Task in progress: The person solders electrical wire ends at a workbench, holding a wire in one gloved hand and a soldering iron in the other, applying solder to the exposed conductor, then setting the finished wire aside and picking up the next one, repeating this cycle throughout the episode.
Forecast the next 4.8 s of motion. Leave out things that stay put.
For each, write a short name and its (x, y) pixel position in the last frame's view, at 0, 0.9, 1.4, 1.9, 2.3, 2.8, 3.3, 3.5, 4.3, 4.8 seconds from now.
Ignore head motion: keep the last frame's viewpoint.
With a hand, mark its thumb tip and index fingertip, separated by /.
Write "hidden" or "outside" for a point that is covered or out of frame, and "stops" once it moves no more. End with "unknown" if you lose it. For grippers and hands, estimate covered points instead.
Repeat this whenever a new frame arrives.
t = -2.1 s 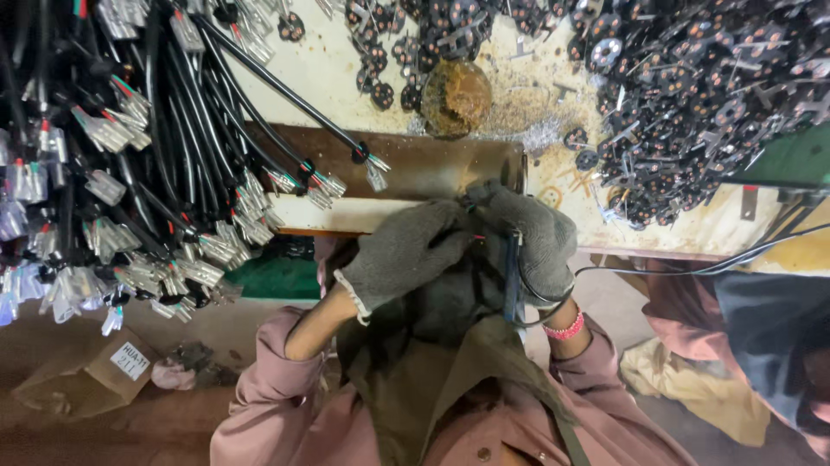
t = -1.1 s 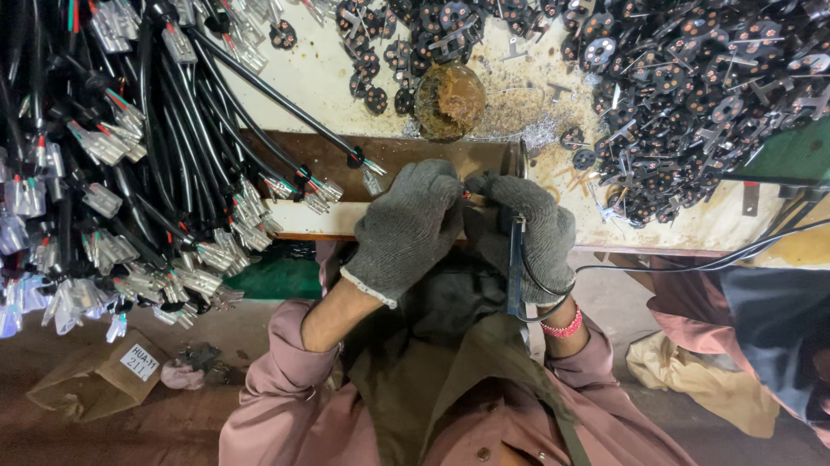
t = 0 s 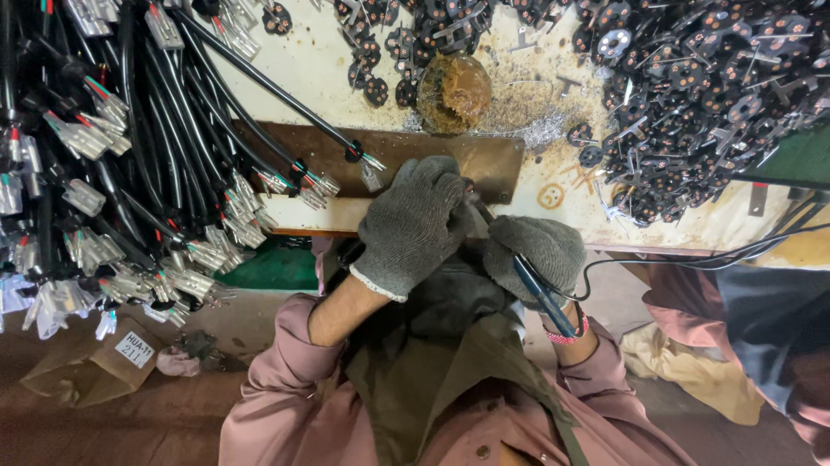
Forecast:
blue-handled soldering iron: (519, 261) (521, 261) (537, 247) (523, 259) (522, 257) (519, 259) (613, 278) (582, 259) (554, 221) (546, 208)
small black contact disc: (468, 186) hidden hidden hidden hidden hidden (408, 172) (413, 167) (417, 166) (419, 165)
small black contact disc with metal tab: (580, 133) (580, 133) (580, 133) (580, 133) (580, 133) (580, 133) (580, 133) (580, 133) (580, 133) (488, 151)
left hand: (464, 208)/(457, 189) (472, 211)/(464, 190) (468, 218)/(466, 190) (470, 214)/(464, 192) (469, 211)/(465, 188) (466, 220)/(461, 195) (410, 185)/(407, 178) (405, 180)/(400, 179) (411, 178)/(402, 179) (406, 171)/(404, 171)
right hand: (487, 250)/(503, 228) (490, 252)/(505, 230) (496, 244)/(511, 225) (500, 246)/(512, 227) (503, 246)/(513, 226) (502, 255)/(510, 233) (590, 247)/(568, 238) (559, 211)/(558, 191) (522, 173)/(544, 167) (500, 164)/(522, 144)

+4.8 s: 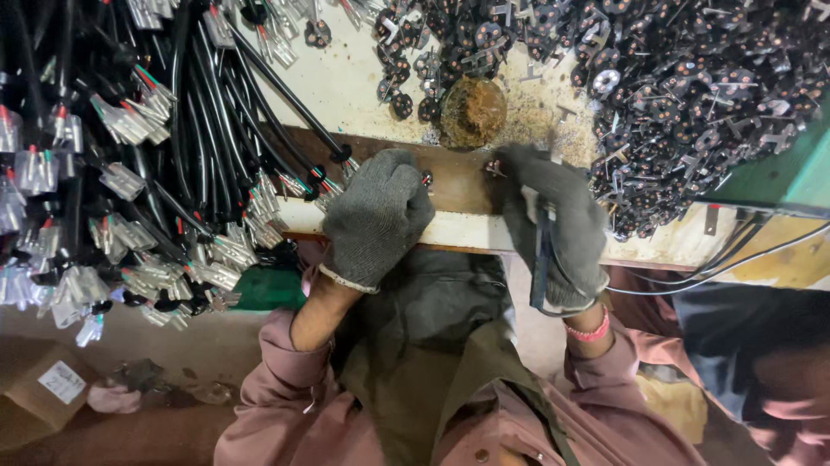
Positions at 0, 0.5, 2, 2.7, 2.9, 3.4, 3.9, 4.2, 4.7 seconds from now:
blue-handled soldering iron: (545, 220) (562, 234) (539, 242) (564, 233) (566, 232) (594, 230) (581, 222) (559, 220) (592, 278)
black cable with coloured wire ends: hidden hidden hidden (445, 208) (459, 226) (603, 195) hidden hidden hidden
small black contact disc: (425, 179) (427, 176) hidden (470, 212) (495, 224) hidden hidden hidden hidden
small black contact disc with metal tab: (494, 167) (509, 182) (496, 168) stops
left hand: (412, 184)/(411, 183) (419, 187)/(414, 183) (467, 229)/(464, 208) (443, 242)/(446, 223) (412, 251)/(424, 226) (556, 175)/(559, 143) (329, 144)/(307, 115) (361, 263)/(346, 223) (439, 249)/(437, 244)
right hand: (501, 180)/(526, 162) (510, 204)/(546, 177) (502, 219)/(529, 206) (539, 200)/(562, 195) (536, 195)/(566, 188) (566, 203)/(571, 184) (573, 198)/(566, 182) (546, 206)/(555, 193) (564, 251)/(524, 247)

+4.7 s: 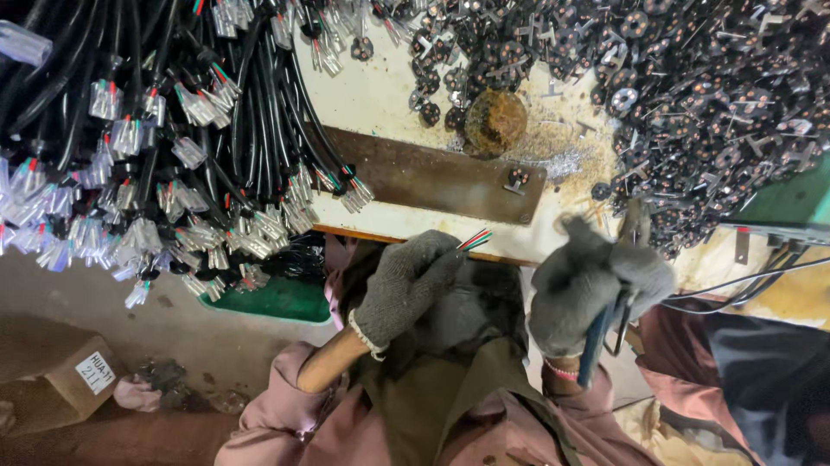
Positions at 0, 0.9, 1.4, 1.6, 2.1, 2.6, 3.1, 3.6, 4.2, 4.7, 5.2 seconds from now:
blue-handled soldering iron: (612, 298) (537, 284) (489, 286) (498, 292) (548, 272) (541, 264) (540, 251) (535, 256) (528, 257) (523, 300) (527, 309)
black cable with coloured wire ends: (467, 243) (471, 238) (452, 240) (462, 244) (481, 249) (483, 232) (441, 156) (437, 154) (465, 208) (474, 207) (477, 211)
small black contact disc with metal tab: (517, 179) (517, 179) (517, 179) (517, 179) (517, 179) (517, 179) (506, 186) (491, 182) stops
left hand: (458, 257)/(456, 253) (448, 260)/(455, 237) (441, 246)/(443, 243) (445, 250)/(446, 241) (468, 258)/(466, 251) (469, 233)/(463, 229) (447, 146)/(438, 150) (445, 147)/(436, 151) (459, 218)/(453, 208) (467, 217)/(466, 207) (469, 227)/(465, 215)
right hand: (583, 269)/(543, 264) (477, 263)/(493, 247) (460, 257)/(468, 254) (461, 267)/(483, 247) (495, 257)/(530, 236) (500, 242)/(540, 224) (499, 211)/(522, 211) (509, 223)/(534, 218) (482, 244)/(520, 218) (499, 295)/(525, 277) (503, 301)/(522, 281)

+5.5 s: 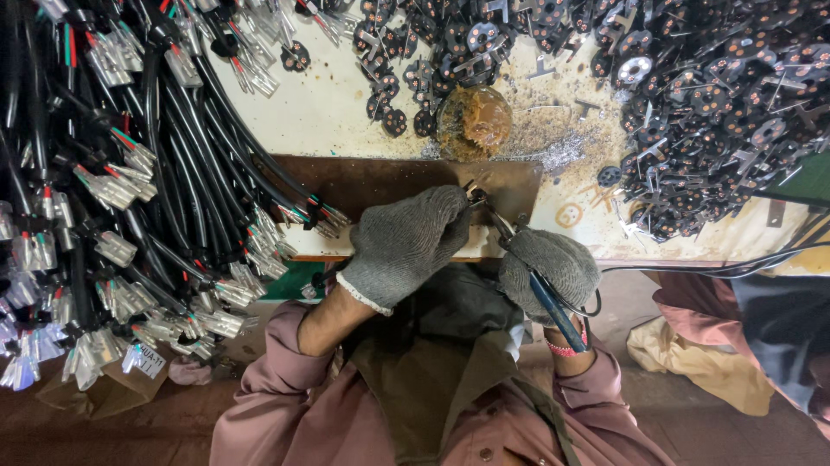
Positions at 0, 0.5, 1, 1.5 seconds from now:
right hand: (511, 271)/(527, 249) (493, 273)/(506, 253) (497, 271)/(513, 250) (496, 272)/(510, 243)

